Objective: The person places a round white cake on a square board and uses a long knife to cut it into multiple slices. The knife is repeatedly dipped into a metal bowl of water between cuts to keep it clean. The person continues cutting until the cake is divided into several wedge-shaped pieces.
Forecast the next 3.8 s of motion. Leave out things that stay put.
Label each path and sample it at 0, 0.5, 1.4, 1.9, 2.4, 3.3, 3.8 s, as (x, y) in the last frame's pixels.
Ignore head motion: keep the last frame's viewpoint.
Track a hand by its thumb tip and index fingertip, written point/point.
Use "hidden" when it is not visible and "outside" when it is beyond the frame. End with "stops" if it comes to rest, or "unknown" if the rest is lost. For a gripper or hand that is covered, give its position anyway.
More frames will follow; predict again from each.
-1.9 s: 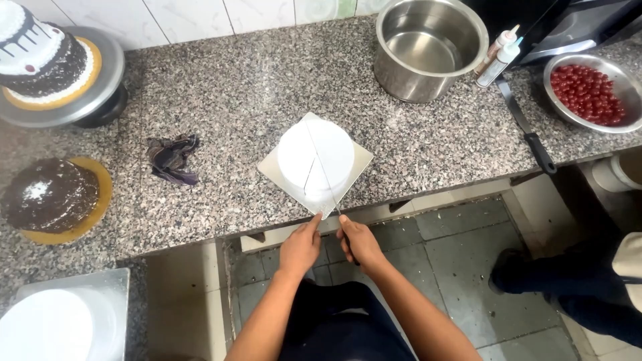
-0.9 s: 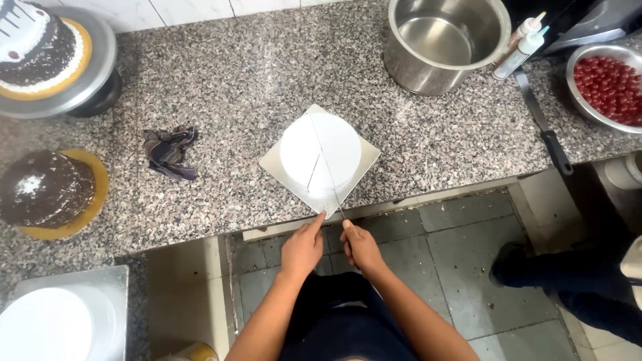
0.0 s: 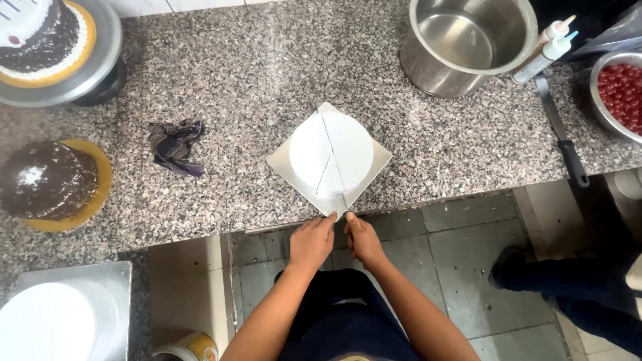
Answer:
round white cake on square board: (330, 156) (330, 156) (324, 155) (303, 159) (341, 158) stops
long knife with black handle: (341, 180) (342, 192) hidden hidden hidden (204, 129) (233, 163)
dark crumpled cloth: (177, 146) (177, 146) (177, 146) (177, 146) (170, 127) (217, 170) (183, 134)
left hand: (331, 227)/(334, 214) (330, 225)/(333, 214) (325, 218)/(330, 222) (259, 201)/(265, 197) (205, 143)/(190, 129) (236, 188)/(234, 167) (204, 134)/(192, 129)
right hand: (352, 214)/(347, 234) (356, 230)/(351, 251) outside unknown

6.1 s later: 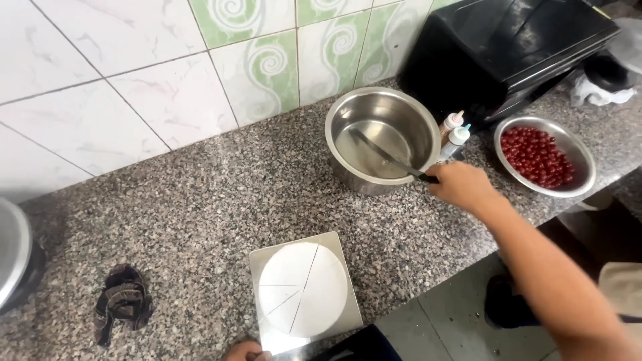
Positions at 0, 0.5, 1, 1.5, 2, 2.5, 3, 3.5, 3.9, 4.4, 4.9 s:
long knife with black handle: (403, 164) (402, 164) (390, 155) (351, 188) (364, 136) (351, 212) (333, 303) (315, 319) stops
left hand: (269, 349)/(259, 347) (265, 349)/(257, 347) (265, 350)/(258, 347) (266, 351)/(258, 348) (265, 352)/(256, 348) (251, 343)/(247, 340) (237, 247)/(237, 244) (281, 214)/(283, 210) (287, 219)/(288, 216) stops
right hand: (434, 189)/(426, 176) (422, 200)/(423, 193) (412, 189)/(412, 179) (361, 209)/(363, 202) (377, 185)/(384, 183) (358, 246)/(362, 235) (340, 336)/(332, 325) (329, 358)/(319, 354) (322, 351)/(311, 352) stops

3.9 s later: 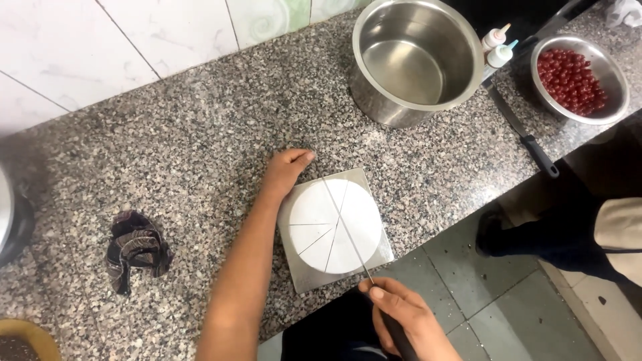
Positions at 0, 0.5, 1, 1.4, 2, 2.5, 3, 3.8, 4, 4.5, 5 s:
long knife with black handle: (360, 258) (359, 255) (360, 255) (360, 256) (360, 256) (360, 259) (361, 264) (362, 269) stops
left hand: (312, 156)/(310, 154) (313, 158)/(311, 156) (313, 159)/(310, 157) (313, 161)/(310, 158) (313, 160)/(310, 158) (313, 163)/(309, 161) (315, 169)/(312, 167) (316, 174)/(314, 172) stops
right hand: (379, 287)/(362, 289) (380, 286)/(363, 288) (380, 288)/(363, 288) (381, 288)/(363, 291) (380, 288)/(363, 290) (381, 292)/(362, 295) (382, 297)/(364, 298) (383, 303)/(367, 304) (382, 305)/(366, 306) stops

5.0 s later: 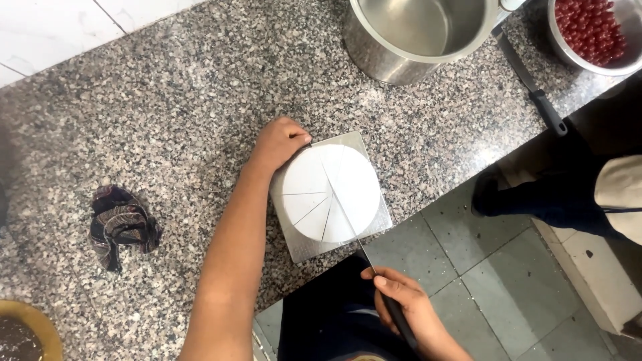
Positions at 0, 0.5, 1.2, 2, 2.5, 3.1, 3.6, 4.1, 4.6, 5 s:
long knife with black handle: (359, 242) (357, 241) (355, 241) (357, 245) (358, 249) (356, 246) (356, 248) (353, 243) (351, 237) (348, 235)
left hand: (309, 140)/(306, 137) (309, 141)/(307, 137) (309, 140)/(306, 136) (255, 216)/(253, 211) (294, 268)/(291, 257) (295, 270)/(296, 259) stops
right hand: (381, 277)/(363, 277) (377, 278)/(361, 277) (375, 278)/(359, 275) (378, 284)/(367, 294) (374, 275)/(366, 287) (372, 273)/(364, 283) (372, 275)/(363, 287) (369, 273)/(361, 284) (366, 271)/(358, 281) (364, 270)/(355, 279)

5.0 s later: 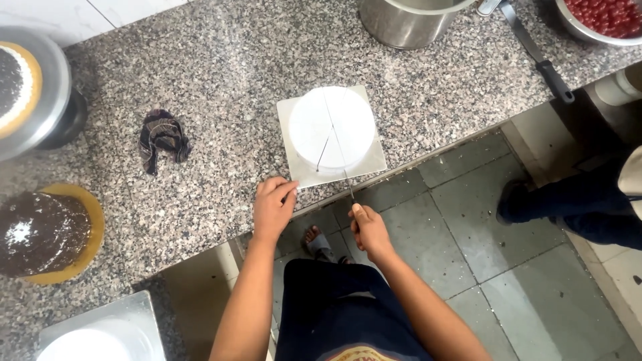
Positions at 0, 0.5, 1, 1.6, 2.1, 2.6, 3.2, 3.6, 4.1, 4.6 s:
long knife with black handle: (346, 173) (344, 173) (344, 164) (358, 223) (394, 299) (271, 157) (205, 135) (219, 142) (323, 136) (355, 26)
dark crumpled cloth: (162, 137) (162, 137) (162, 137) (162, 137) (162, 137) (183, 133) (234, 158) (221, 139) (140, 132) (152, 133)
left hand: (294, 191)/(296, 183) (297, 191)/(297, 184) (298, 192)/(297, 185) (298, 192)/(297, 185) (262, 176)/(260, 171) (200, 150)/(180, 138) (239, 154)/(232, 148) (213, 124)/(210, 120) (145, 138)/(102, 131) (259, 204)/(270, 203)
right hand: (357, 206)/(350, 216) (355, 206)/(349, 218) (353, 193)/(347, 206) (371, 264)/(366, 276) (421, 341)/(423, 337) (318, 227)/(325, 218) (254, 188)/(261, 179) (271, 183)/(277, 173) (365, 197)/(369, 184) (387, 90)/(382, 82)

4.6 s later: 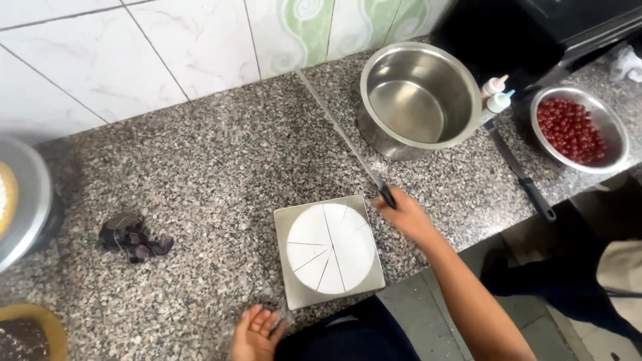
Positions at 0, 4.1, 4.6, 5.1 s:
long knife with black handle: (354, 148) (458, 116) (382, 147) (375, 157)
right hand: (385, 211)/(379, 202) (469, 161)/(470, 152) (404, 176)/(405, 164) (402, 215)/(394, 193)

